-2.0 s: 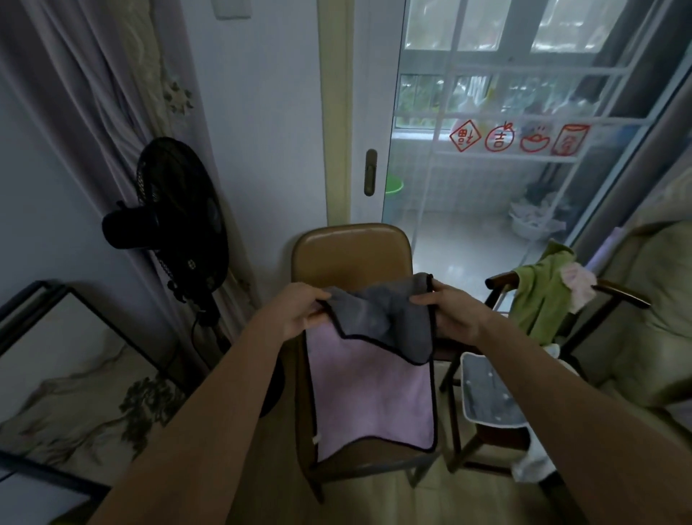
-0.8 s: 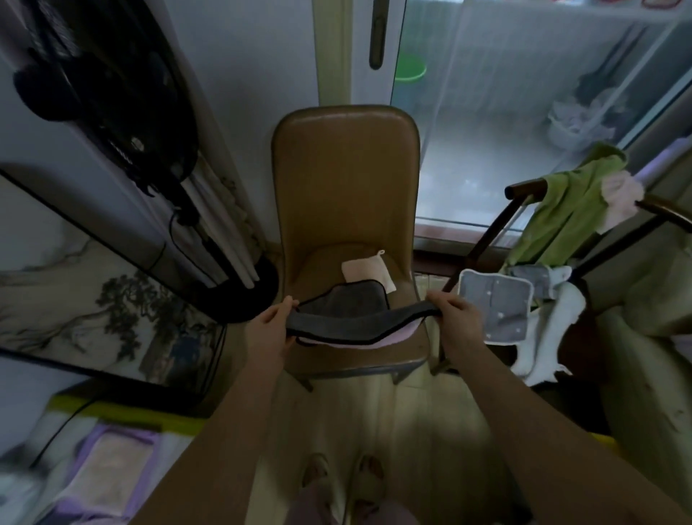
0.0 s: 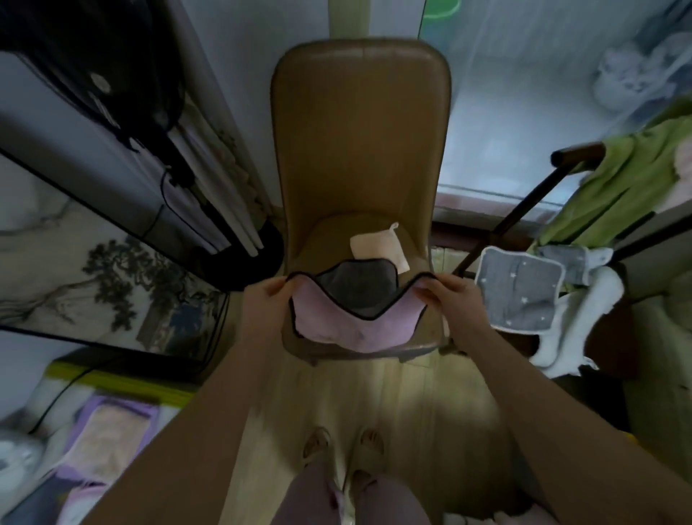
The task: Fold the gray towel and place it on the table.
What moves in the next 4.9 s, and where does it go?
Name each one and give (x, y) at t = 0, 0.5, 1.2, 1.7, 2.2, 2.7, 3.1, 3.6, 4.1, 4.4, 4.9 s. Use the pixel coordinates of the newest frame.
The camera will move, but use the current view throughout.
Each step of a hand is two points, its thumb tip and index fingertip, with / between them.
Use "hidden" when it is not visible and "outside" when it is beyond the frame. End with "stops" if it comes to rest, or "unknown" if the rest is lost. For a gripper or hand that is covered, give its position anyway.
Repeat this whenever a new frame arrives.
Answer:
pink and gray towel with black trim: (357, 308) (345, 146) (373, 126) (370, 106) (358, 312) (358, 306) (360, 305) (360, 304) (359, 296) (364, 289) (359, 285)
left hand: (303, 276)/(305, 282) (188, 38)/(213, 71) outside/(271, 6) (228, 40)/(248, 64) (274, 289)/(279, 305) (295, 273)/(298, 287) (309, 260)/(314, 269) (308, 260)/(305, 261) (343, 273)/(338, 263) (344, 267)/(333, 249) (340, 308)/(338, 288)
right hand: (421, 281)/(417, 282) (527, 18)/(524, 16) outside (503, 17)/(494, 31) (441, 287)/(439, 292) (414, 281)/(411, 283) (401, 259)/(399, 259) (398, 254)/(399, 256) (363, 272)/(364, 255) (383, 255)/(391, 239) (371, 306)/(376, 286)

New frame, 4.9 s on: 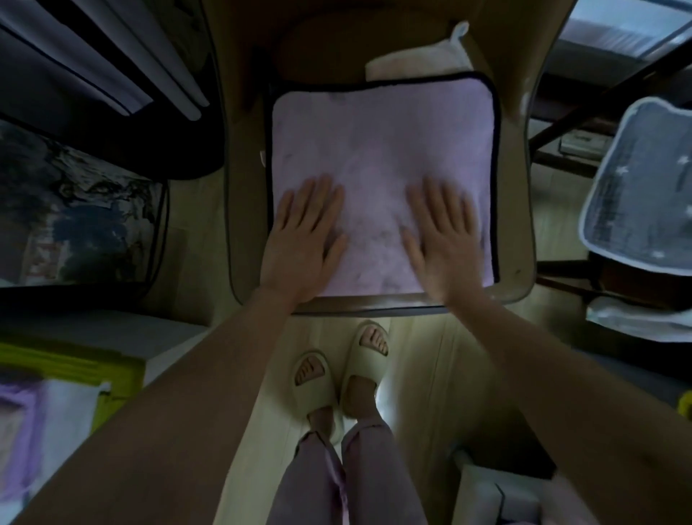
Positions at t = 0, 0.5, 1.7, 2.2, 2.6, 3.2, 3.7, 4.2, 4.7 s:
pink and gray towel with black trim: (381, 186) (384, 188) (374, 187) (368, 175) (364, 169) (369, 159) (373, 158) (362, 158) (350, 154)
left hand: (342, 233)/(337, 192) (321, 300)/(331, 268) (294, 153)/(299, 156) (298, 123)/(291, 131) (294, 121)/(286, 127) (338, 154)/(313, 107) (269, 131)/(257, 151) (254, 126)/(259, 128) (241, 117)/(249, 121)
right hand: (403, 230)/(413, 189) (419, 298)/(416, 276) (453, 147)/(448, 144) (427, 112)/(420, 110) (414, 103)/(410, 94) (403, 139)/(415, 95) (448, 123)/(487, 85) (375, 150)/(385, 111) (362, 181)/(364, 141)

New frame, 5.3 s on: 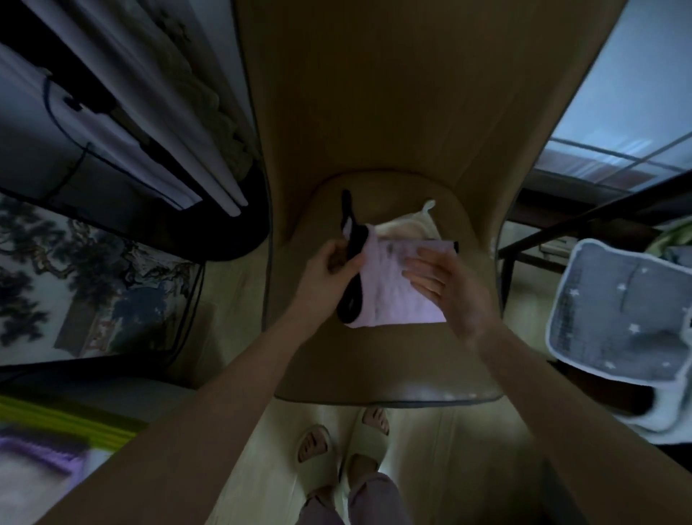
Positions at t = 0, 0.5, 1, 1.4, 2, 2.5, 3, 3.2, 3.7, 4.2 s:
pink and gray towel with black trim: (389, 281) (412, 279) (424, 284) (421, 288) (536, 278) hidden hidden hidden hidden hidden
left hand: (363, 254)/(363, 251) (390, 247)/(390, 230) (412, 254)/(415, 241) (409, 258)/(410, 246) (442, 280)/(457, 256) unknown
right hand: (442, 252)/(416, 256) (429, 263)/(441, 262) (457, 267)/(460, 264) (438, 258)/(454, 269) (580, 279)/(599, 231) unknown

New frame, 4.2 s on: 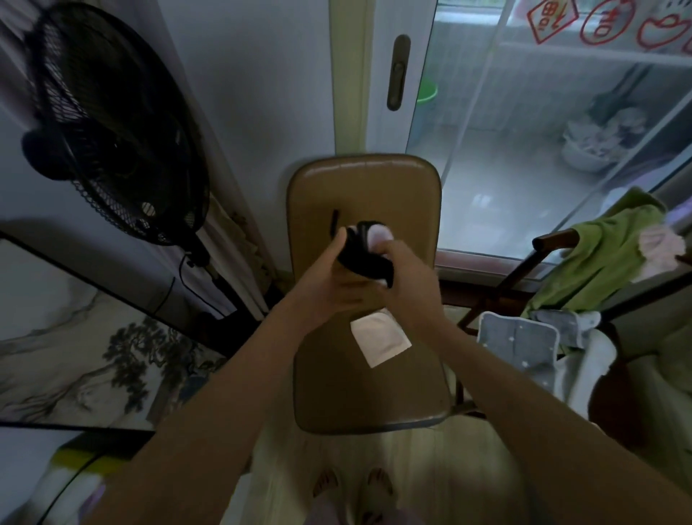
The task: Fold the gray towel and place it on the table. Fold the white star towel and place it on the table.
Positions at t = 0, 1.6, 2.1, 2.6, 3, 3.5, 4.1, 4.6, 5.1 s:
pink and gray towel with black trim: (365, 249) (377, 335) (377, 328) (375, 325) (372, 314) stops
gray and white star towel: (519, 346) (519, 346) (519, 346) (519, 346) (519, 346) (519, 346) (519, 346) (521, 350) (534, 341)
left hand: (348, 233)/(365, 251) (349, 305)/(345, 307) (361, 320)/(349, 321) (362, 319)/(349, 321) (368, 319)/(363, 303) (386, 320)/(387, 313) (485, 364)/(486, 358) (514, 388)/(518, 378) (504, 358)/(504, 363)
right hand: (372, 277)/(374, 246) (387, 309)/(390, 316) (387, 310)/(393, 307) (386, 310)/(396, 305) (376, 319)/(384, 303) (426, 344)/(428, 346) (544, 395)/(541, 395) (544, 400)/(535, 389) (551, 357)/(550, 360)

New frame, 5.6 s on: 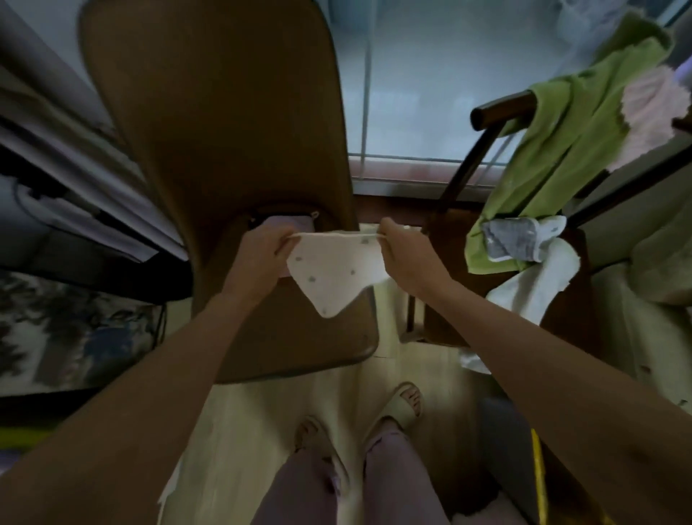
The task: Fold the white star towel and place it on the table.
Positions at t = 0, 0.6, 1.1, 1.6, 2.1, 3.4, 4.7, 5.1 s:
gray and white star towel: (336, 268) (304, 346) (307, 338) (311, 331) (307, 331) (296, 310) (282, 313) (257, 314)
left hand: (293, 237)/(297, 239) (264, 388)/(269, 392) (275, 323)/(275, 327) (276, 314)/(271, 317) (268, 314)/(264, 324) (318, 324)/(315, 291) (274, 320)/(266, 298) (248, 324)/(239, 299)
right hand: (383, 238)/(379, 242) (340, 367)/(328, 364) (336, 311)/(341, 318) (334, 303)/(338, 308) (334, 302)/(340, 306) (344, 313)/(351, 316) (285, 320)/(288, 295) (272, 317)/(280, 291)

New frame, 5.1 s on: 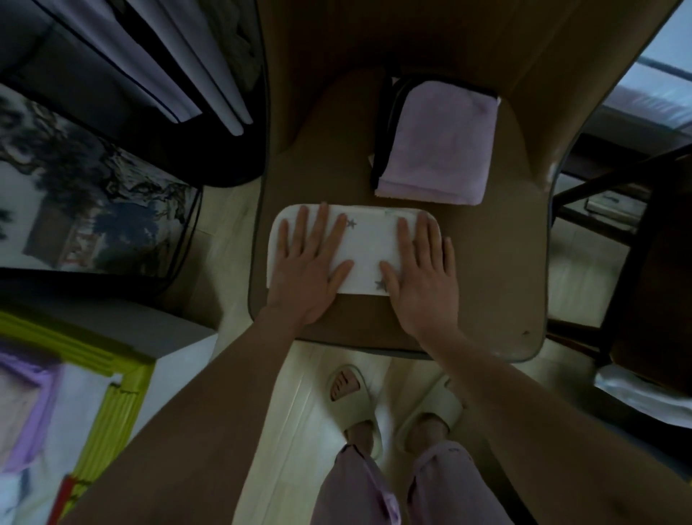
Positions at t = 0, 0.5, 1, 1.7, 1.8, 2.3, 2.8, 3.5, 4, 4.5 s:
gray and white star towel: outside outside outside outside outside outside (480, 219) (394, 305) (389, 292) (388, 297)
left hand: (347, 263)/(338, 219) (547, 260)/(535, 269) outside outside unknown
right hand: (386, 262)/(407, 223) (633, 289)/(616, 291) outside unknown

